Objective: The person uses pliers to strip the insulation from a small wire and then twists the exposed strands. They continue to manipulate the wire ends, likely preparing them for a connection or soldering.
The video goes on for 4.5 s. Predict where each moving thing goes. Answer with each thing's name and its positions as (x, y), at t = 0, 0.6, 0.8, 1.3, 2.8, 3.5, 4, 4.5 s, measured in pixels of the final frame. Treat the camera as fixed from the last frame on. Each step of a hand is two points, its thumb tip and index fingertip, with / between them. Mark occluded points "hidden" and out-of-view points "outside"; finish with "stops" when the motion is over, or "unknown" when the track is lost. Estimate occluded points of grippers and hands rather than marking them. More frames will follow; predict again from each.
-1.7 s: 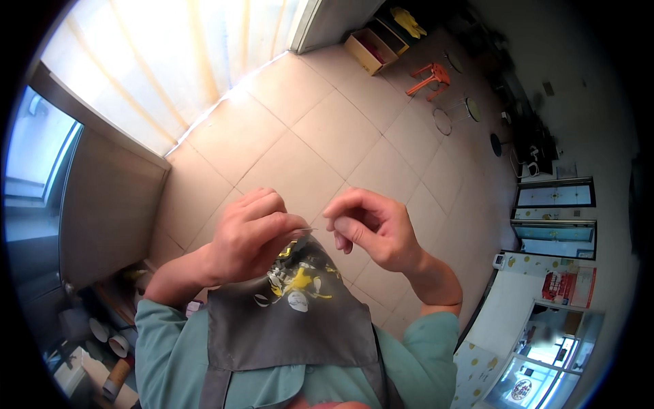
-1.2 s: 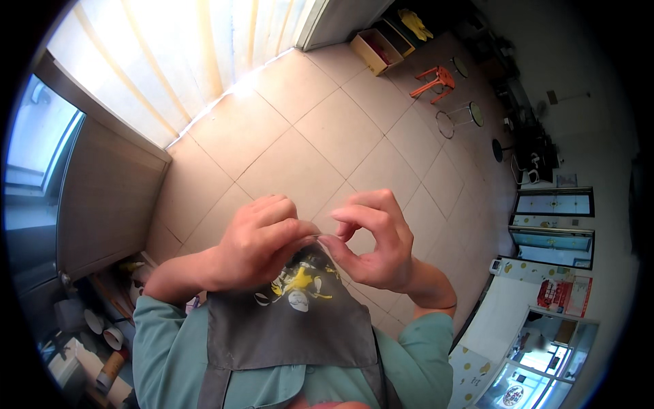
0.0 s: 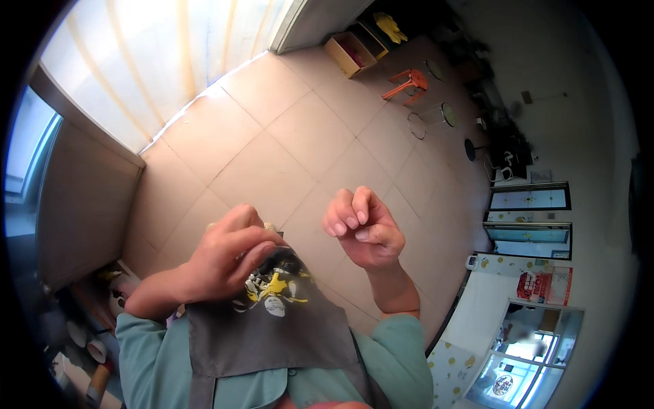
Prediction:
small metal nail clipper with file: (272, 246) (273, 249) (272, 248) (274, 243) (303, 222) (313, 237) (276, 240) (272, 235)
left hand: (268, 245)/(280, 245) (275, 247)/(283, 250) (275, 249)/(282, 252) (273, 246)/(277, 242) (304, 221)/(311, 215) (293, 231)/(307, 223) (285, 252)/(300, 242) (281, 253)/(297, 248)
right hand: (363, 238)/(367, 220) (377, 206)/(365, 211) (343, 208)/(345, 207) (372, 238)/(389, 216) (331, 218)/(360, 189) (319, 241)/(362, 230) (311, 264)/(354, 261) (313, 268)/(360, 267)

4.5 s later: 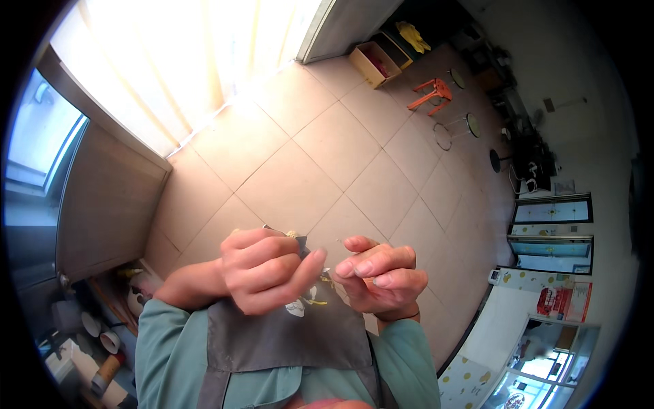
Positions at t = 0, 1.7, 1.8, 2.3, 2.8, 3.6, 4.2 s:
left hand: (302, 261)/(318, 257) (299, 275)/(318, 269) (298, 274)/(318, 268) (301, 265)/(318, 267) (305, 263)/(314, 269) (308, 263)/(320, 259) (312, 259)/(321, 250)
right hand: (332, 277)/(377, 278) (325, 286)/(366, 290) (325, 285)/(364, 289) (327, 285)/(360, 290) (329, 287)/(354, 290) (350, 260)/(387, 252) (355, 250)/(385, 251)

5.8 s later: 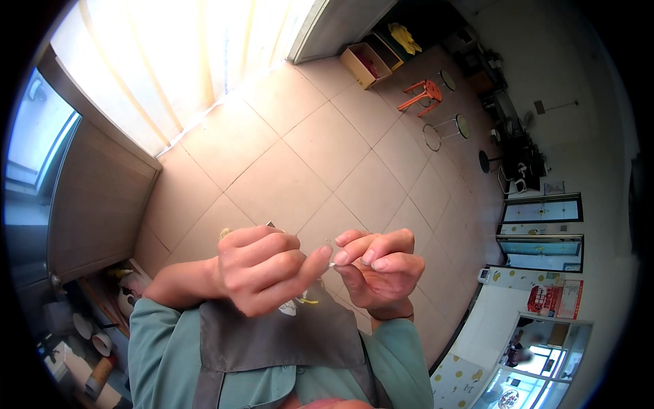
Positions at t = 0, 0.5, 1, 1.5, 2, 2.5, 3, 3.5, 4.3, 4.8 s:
small metal nail clipper with file: (301, 248) (303, 248) (324, 262) (332, 244) (334, 247) (325, 250) (324, 254) stops
left hand: (301, 264)/(321, 253) (308, 262)/(322, 254) (307, 258)/(321, 250) (313, 245)/(323, 239) (317, 248)/(324, 241) (323, 253)/(327, 248) (323, 255)/(327, 253) (321, 258)/(323, 254) (316, 257)/(318, 253) (315, 257)/(316, 253)
right hand: (335, 265)/(377, 261) (336, 260)/(377, 254) (349, 256)/(383, 231) (346, 250)/(372, 228) (342, 252)/(371, 235) (347, 257)/(374, 243) (348, 260)/(373, 249) (345, 262)/(370, 248) (340, 261)/(365, 248) (337, 261)/(361, 249)

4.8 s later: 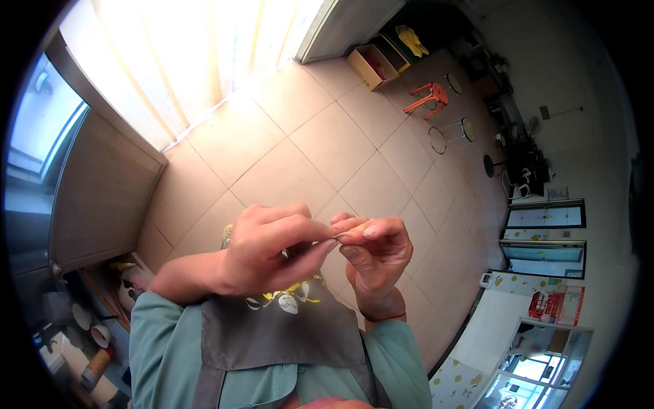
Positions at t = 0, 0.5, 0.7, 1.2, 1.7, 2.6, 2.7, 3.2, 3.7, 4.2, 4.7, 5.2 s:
small metal nail clipper with file: (328, 239) (329, 239) (328, 238) (328, 241) (304, 229) (306, 234) (309, 233) (310, 235) (308, 229) (316, 242) (331, 226) (332, 223)
left hand: (323, 242)/(325, 237) (319, 241)/(324, 235) (320, 239)/(324, 233) (320, 238)/(326, 230) (311, 240)/(321, 229) (311, 247)/(319, 240) (313, 248)/(320, 240) (318, 251)/(321, 240) (316, 244)/(317, 233) (325, 249)/(326, 239) (317, 234)/(332, 223) (317, 228)/(337, 215)
right hand: (345, 247)/(370, 234) (342, 247)/(366, 232) (339, 246)/(360, 229) (340, 247)/(360, 224) (353, 230)/(404, 209) (388, 246)/(415, 224) (387, 249)/(414, 229) (377, 244)/(402, 223) (344, 234)/(368, 213) (333, 245)/(368, 207) (350, 231)/(383, 182) (348, 225)/(380, 185)

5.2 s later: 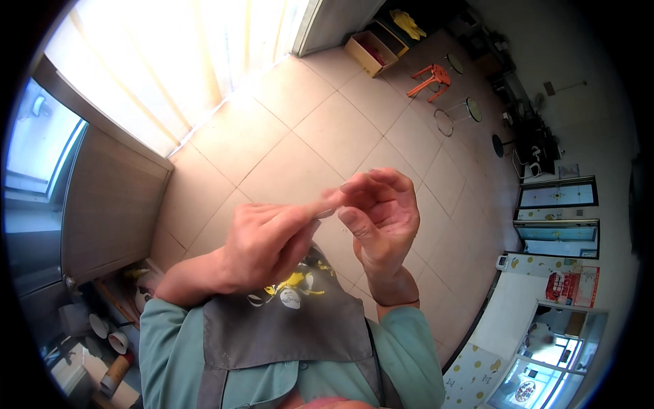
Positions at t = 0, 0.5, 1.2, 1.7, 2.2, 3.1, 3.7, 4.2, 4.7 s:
small metal nail clipper with file: (323, 214) (321, 206) (318, 203) (316, 207) (317, 207) (310, 218) (315, 224) (318, 206) (314, 209)
left hand: (308, 220)/(327, 205) (307, 216)/(331, 195) (306, 213)/(325, 196) (306, 216)/(322, 207) (307, 220)/(326, 204) (300, 215)/(314, 204) (305, 223)/(321, 210) (302, 218)/(314, 207) (299, 218)/(316, 209)
right hand: (340, 215)/(371, 170) (333, 210)/(360, 175) (328, 210)/(349, 192) (329, 216)/(347, 197) (330, 217)/(346, 195) (326, 226)/(361, 175) (365, 210)/(356, 200) (342, 205)/(352, 162) (338, 211)/(344, 187)

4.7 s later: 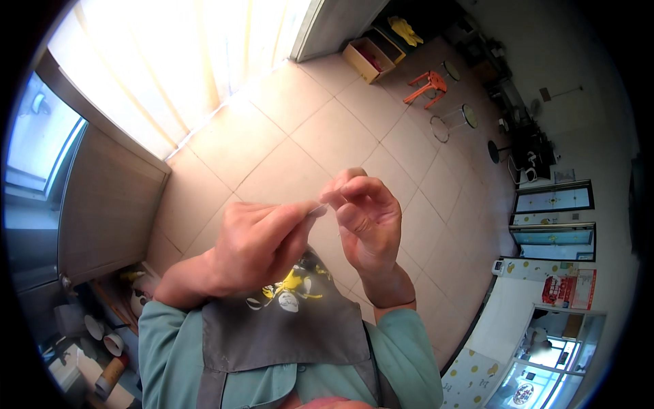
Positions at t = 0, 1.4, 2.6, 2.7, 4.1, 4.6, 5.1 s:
left hand: (300, 218)/(318, 209) (313, 225)/(329, 214) (308, 222)/(327, 207) (307, 221)/(327, 207) (298, 209)/(315, 197) (293, 209)/(310, 197) (299, 213)/(311, 203)
right hand: (339, 212)/(345, 188) (336, 226)/(341, 211) (336, 219)/(333, 208) (336, 218)/(333, 208) (332, 213)/(329, 199) (327, 213)/(324, 200) (328, 219)/(325, 208)

